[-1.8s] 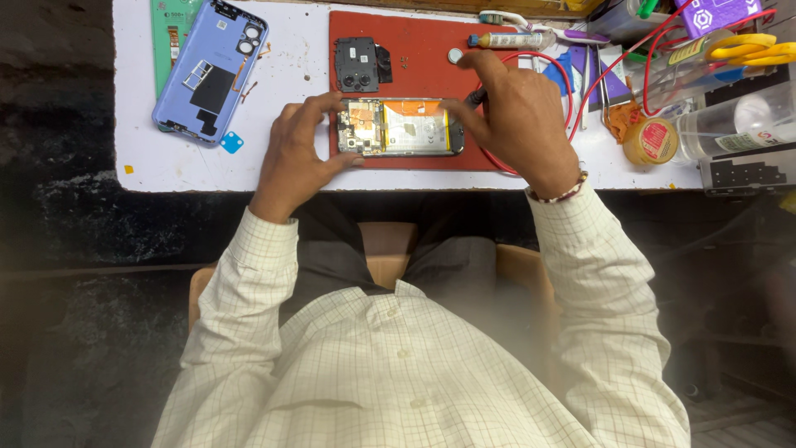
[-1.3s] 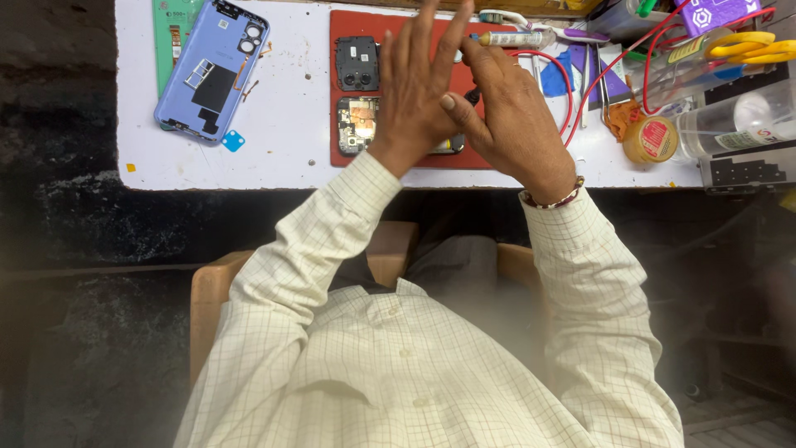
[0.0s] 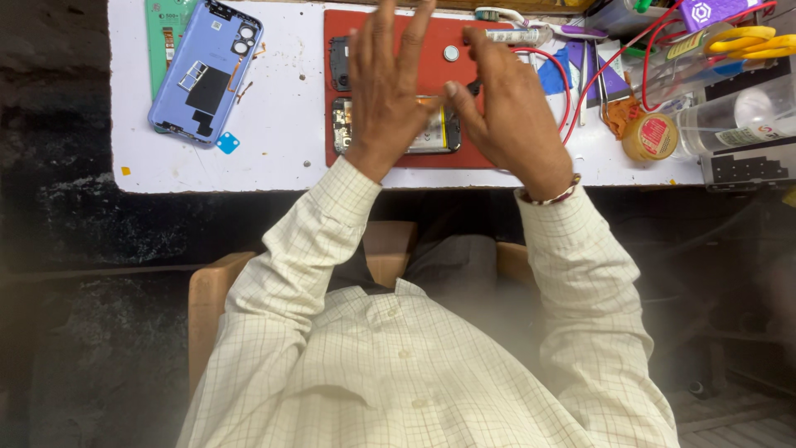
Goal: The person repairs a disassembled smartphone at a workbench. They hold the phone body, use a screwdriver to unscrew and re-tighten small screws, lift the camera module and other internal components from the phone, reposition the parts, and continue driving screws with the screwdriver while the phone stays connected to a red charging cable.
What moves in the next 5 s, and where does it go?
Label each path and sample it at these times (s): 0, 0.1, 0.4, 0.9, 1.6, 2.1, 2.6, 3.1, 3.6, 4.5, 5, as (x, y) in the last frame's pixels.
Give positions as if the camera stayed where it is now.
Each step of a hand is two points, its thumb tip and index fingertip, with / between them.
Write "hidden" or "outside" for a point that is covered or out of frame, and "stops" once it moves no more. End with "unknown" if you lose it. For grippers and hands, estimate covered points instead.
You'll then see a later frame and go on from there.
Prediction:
grey precision screwdriver: (473, 90) (475, 92) (467, 93) (471, 93) (471, 92) (474, 95) (510, 107) (512, 116) stops
black camera module cover: (341, 63) (341, 63) (341, 63) (355, 63) (356, 60) (350, 48) (349, 47) (349, 81) (342, 106) (351, 127) (352, 126)
left hand: (434, 82)/(412, 4) (395, 50)/outside (360, 65)/(337, 37) (351, 83)/(341, 37) (355, 90)/(351, 34) (349, 72)/(344, 27) (353, 81)/(337, 17) (347, 112)/(314, 44) (340, 145)/(312, 92) (345, 163)/(340, 115) (346, 161)/(338, 113)
right hand: (447, 92)/(463, 34) (461, 99)/(466, 39) (453, 103)/(454, 55) (455, 104)/(461, 51) (455, 104)/(458, 55) (457, 101)/(460, 60) (499, 104)/(523, 74) (509, 110)/(534, 92) (516, 111)/(541, 96) stops

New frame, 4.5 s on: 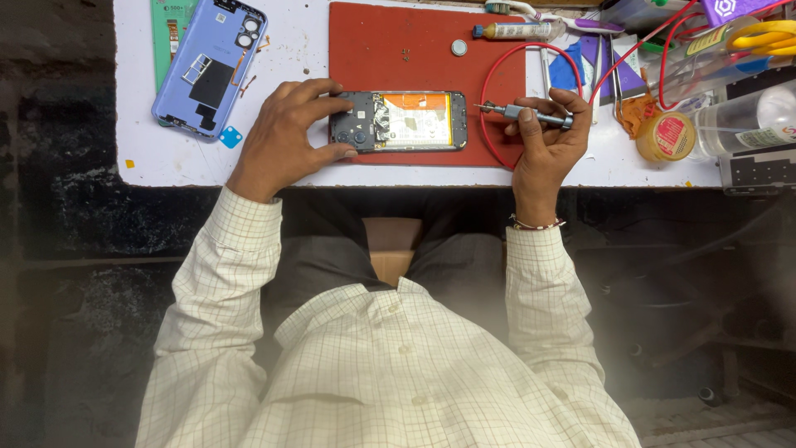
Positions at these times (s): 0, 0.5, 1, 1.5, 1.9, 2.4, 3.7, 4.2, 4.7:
grey precision screwdriver: (527, 115) (528, 116) (529, 115) (525, 114) (523, 116) (520, 114) (522, 115) (503, 149) (502, 152)
black camera module cover: (356, 122) (356, 120) (347, 58) stops
left hand: (351, 159)/(347, 109) (353, 156)/(345, 108) (350, 97)/(331, 49) (389, 70)/(379, 64) (401, 58)/(390, 55) (393, 52)/(385, 53) (399, 57)/(389, 42) (430, 138)/(417, 121) (437, 131)/(426, 117)
right hand: (526, 108)/(552, 92) (527, 108)/(555, 92) (529, 108)/(555, 93) (525, 109)/(552, 93) (521, 110)/(548, 95) (519, 109)/(546, 95) (521, 109)/(549, 95) (499, 153)/(531, 133) (493, 158)/(525, 142)

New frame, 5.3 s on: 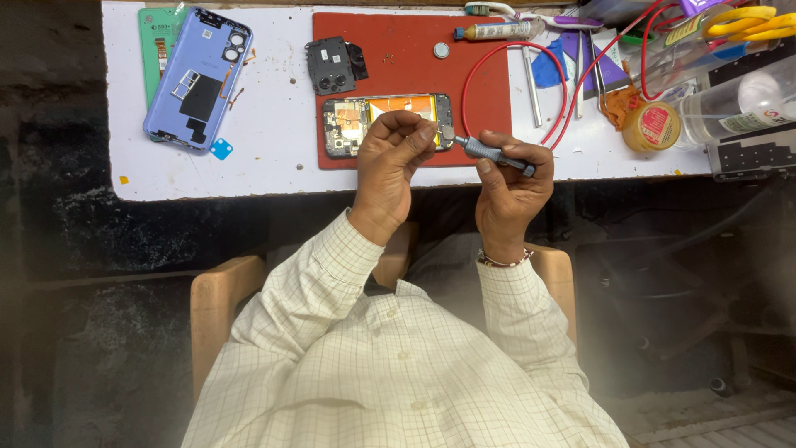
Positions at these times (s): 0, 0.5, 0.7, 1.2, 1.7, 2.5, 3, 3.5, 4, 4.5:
grey precision screwdriver: (493, 154) (503, 145) (500, 144) (477, 137) (477, 129) (476, 112) (475, 115) (467, 125) (460, 114) (469, 117)
left hand: (425, 129)/(415, 121) (428, 137)/(422, 123) (422, 146)/(415, 140) (418, 156)/(413, 152) (421, 156)/(416, 152) (442, 114)/(390, 16) (427, 92)/outside (457, 137)/(424, 29) (468, 153)/(445, 50) (445, 128)/(421, 37)
right hand: (482, 160)/(512, 149) (494, 148)/(522, 135) (488, 148)/(511, 124) (466, 145)/(473, 121) (462, 142)/(468, 109) (442, 125)/(464, 62) (444, 124)/(461, 67) (439, 134)/(451, 80) (444, 130)/(446, 78) (457, 129)/(452, 77)

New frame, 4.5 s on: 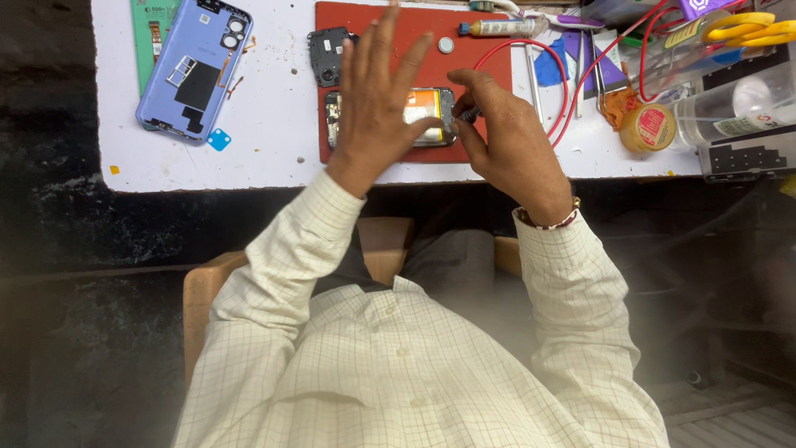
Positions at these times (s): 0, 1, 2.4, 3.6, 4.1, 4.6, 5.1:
grey precision screwdriver: (469, 113) (558, 96) (545, 105) stops
black camera module cover: (331, 57) (334, 57) (351, 121) stops
left hand: (442, 124)/(422, 31) (339, 78)/(318, 25) (351, 154)/(346, 105) (353, 154)/(359, 122) (349, 149)/(354, 128) (345, 148)/(360, 134) (354, 159)/(359, 126)
right hand: (456, 125)/(453, 73) (554, 99)/(564, 94) (541, 108)/(548, 101) stops

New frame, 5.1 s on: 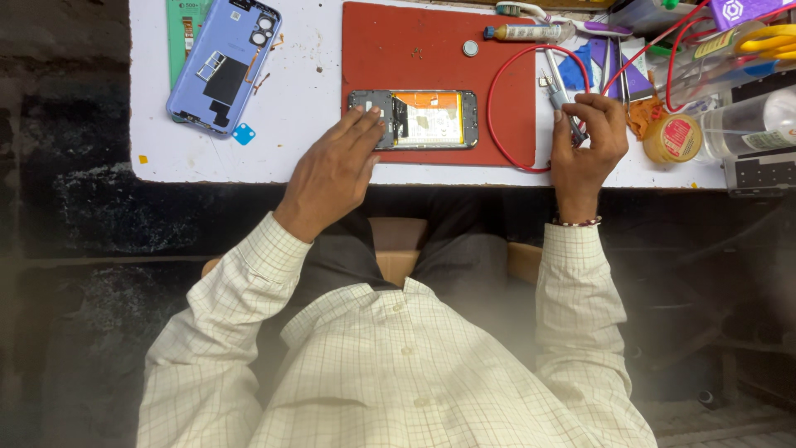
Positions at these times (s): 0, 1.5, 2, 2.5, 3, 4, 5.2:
black camera module cover: (376, 117) (374, 119) (380, 130) (385, 131) (382, 141) (371, 121) (386, 128)
left hand: (371, 158)/(378, 125) (377, 157)/(357, 89) (373, 113)/(378, 110) (375, 119)/(374, 113) (370, 138)/(372, 114) (367, 127)/(346, 91) (412, 65)/(401, 56)
right hand: (558, 115)/(566, 109) (383, 147)/(396, 120) (381, 152)/(409, 117) (384, 152)/(407, 111) (391, 129)/(398, 120) (378, 103)/(388, 93) (556, 101)/(566, 90)

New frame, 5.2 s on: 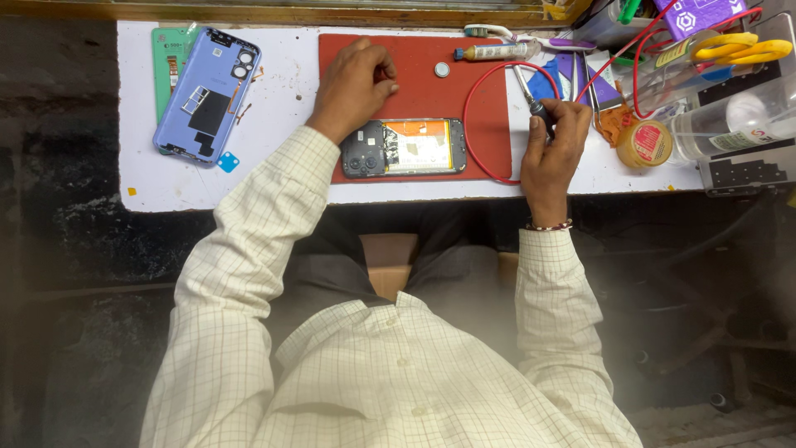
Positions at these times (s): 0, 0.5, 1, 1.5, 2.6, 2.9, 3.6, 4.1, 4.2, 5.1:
grey precision screwdriver: (540, 113) (538, 120) (499, 134) (442, 162) (451, 149) (429, 156) (419, 153) (401, 153) (397, 155) (393, 153)
left hand: (396, 87)/(384, 78) (389, 84)/(379, 86) (353, 134)/(339, 126) (387, 141)/(375, 133) (360, 138)/(355, 137) (363, 141)/(359, 140) (367, 142)/(364, 141) (370, 144)/(363, 138) (376, 153)/(366, 129) (363, 117)/(291, 44)
right hand: (536, 114)/(544, 102) (529, 120)/(540, 109) (493, 148)/(505, 131) (435, 170)/(443, 153) (444, 153)/(460, 126) (423, 165)/(432, 138) (410, 165)/(418, 140) (402, 165)/(390, 132) (395, 171)/(388, 128) (381, 166)/(378, 115)

